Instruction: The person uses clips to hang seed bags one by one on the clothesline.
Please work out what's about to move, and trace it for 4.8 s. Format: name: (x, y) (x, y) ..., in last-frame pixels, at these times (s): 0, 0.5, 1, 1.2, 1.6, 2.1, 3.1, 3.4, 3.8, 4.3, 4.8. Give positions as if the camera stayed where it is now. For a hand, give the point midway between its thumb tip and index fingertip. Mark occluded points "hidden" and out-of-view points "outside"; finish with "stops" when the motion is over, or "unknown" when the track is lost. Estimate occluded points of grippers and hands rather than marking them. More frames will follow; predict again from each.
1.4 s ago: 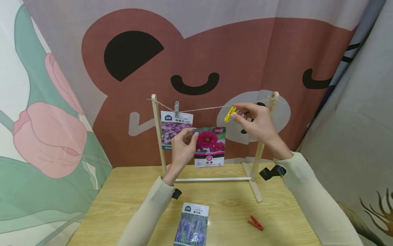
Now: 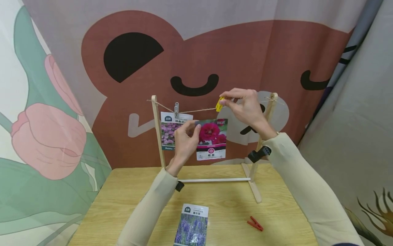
yellow clip: (220, 105) (218, 103) (216, 105) (215, 106) (215, 107) (213, 109) (212, 110) (212, 110) (212, 112) stops
left hand: (202, 125) (202, 124) (202, 122) (202, 122) (202, 121) (201, 119) (202, 116) (201, 117) (201, 120) (199, 122) (196, 125)
right hand: (221, 100) (218, 99) (216, 98) (215, 100) (214, 101) (212, 103) (211, 104) (211, 105) (210, 107) (211, 108) (214, 107)

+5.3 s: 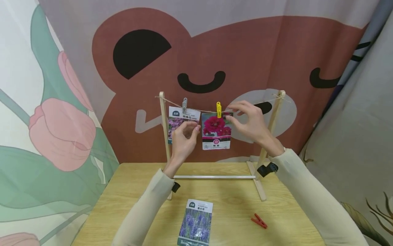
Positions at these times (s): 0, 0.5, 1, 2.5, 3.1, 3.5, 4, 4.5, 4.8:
left hand: (200, 126) (203, 139) (202, 153) (193, 182) (192, 195) (192, 205) (192, 215) (191, 217) (192, 211)
right hand: (229, 113) (237, 134) (243, 151) (255, 183) (254, 199) (255, 208) (256, 212) (255, 215) (255, 216)

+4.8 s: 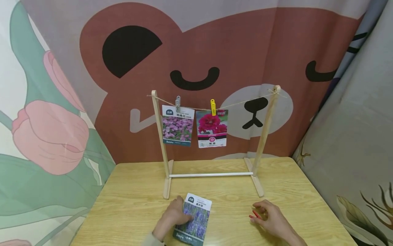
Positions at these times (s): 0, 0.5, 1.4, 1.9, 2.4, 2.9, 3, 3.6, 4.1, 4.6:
lavender seed packet: (193, 219) (194, 218) (193, 217) (196, 214) (199, 210) (202, 205) (203, 204) (207, 200) (214, 195) (221, 190)
red clip: (256, 215) (256, 216) (255, 211) (259, 203) (260, 198) (260, 193) (260, 192) (262, 185) (266, 177) (267, 169)
left hand: (189, 211) (190, 206) (192, 201) (193, 198) (195, 193) (197, 189) (198, 188) (203, 186) (209, 182) (214, 178)
right hand: (253, 213) (253, 218) (253, 210) (256, 202) (258, 194) (259, 189) (259, 188) (262, 182) (267, 173) (269, 165)

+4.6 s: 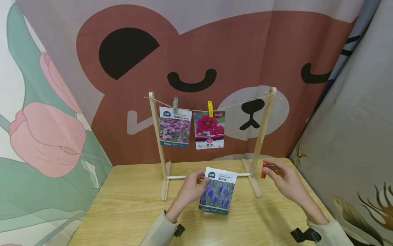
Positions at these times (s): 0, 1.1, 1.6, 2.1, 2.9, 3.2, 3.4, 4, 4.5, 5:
lavender seed packet: (218, 191) (228, 174) (232, 164) (236, 154) (241, 145) (243, 143) (243, 142) (246, 138) (245, 136) (246, 133)
red clip: (264, 170) (265, 143) (264, 132) (264, 124) (263, 112) (261, 108) (260, 108) (259, 103) (257, 100) (255, 97)
left hand: (211, 179) (220, 163) (223, 154) (227, 144) (232, 136) (234, 134) (234, 133) (237, 128) (236, 126) (237, 123)
right hand: (266, 166) (267, 140) (265, 128) (265, 120) (265, 106) (263, 102) (262, 101) (260, 96) (260, 92) (258, 89)

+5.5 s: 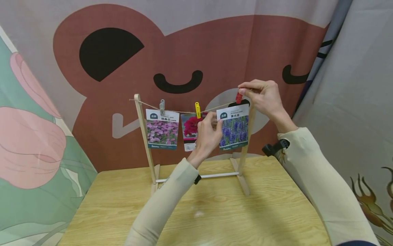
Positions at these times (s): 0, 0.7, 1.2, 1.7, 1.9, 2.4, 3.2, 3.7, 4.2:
red clip: (239, 96) (236, 96) (236, 98) (236, 99) (236, 100) (234, 101) (234, 101) (232, 102) hidden
right hand: (241, 88) (237, 88) (237, 89) (237, 91) (237, 92) (235, 94) stops

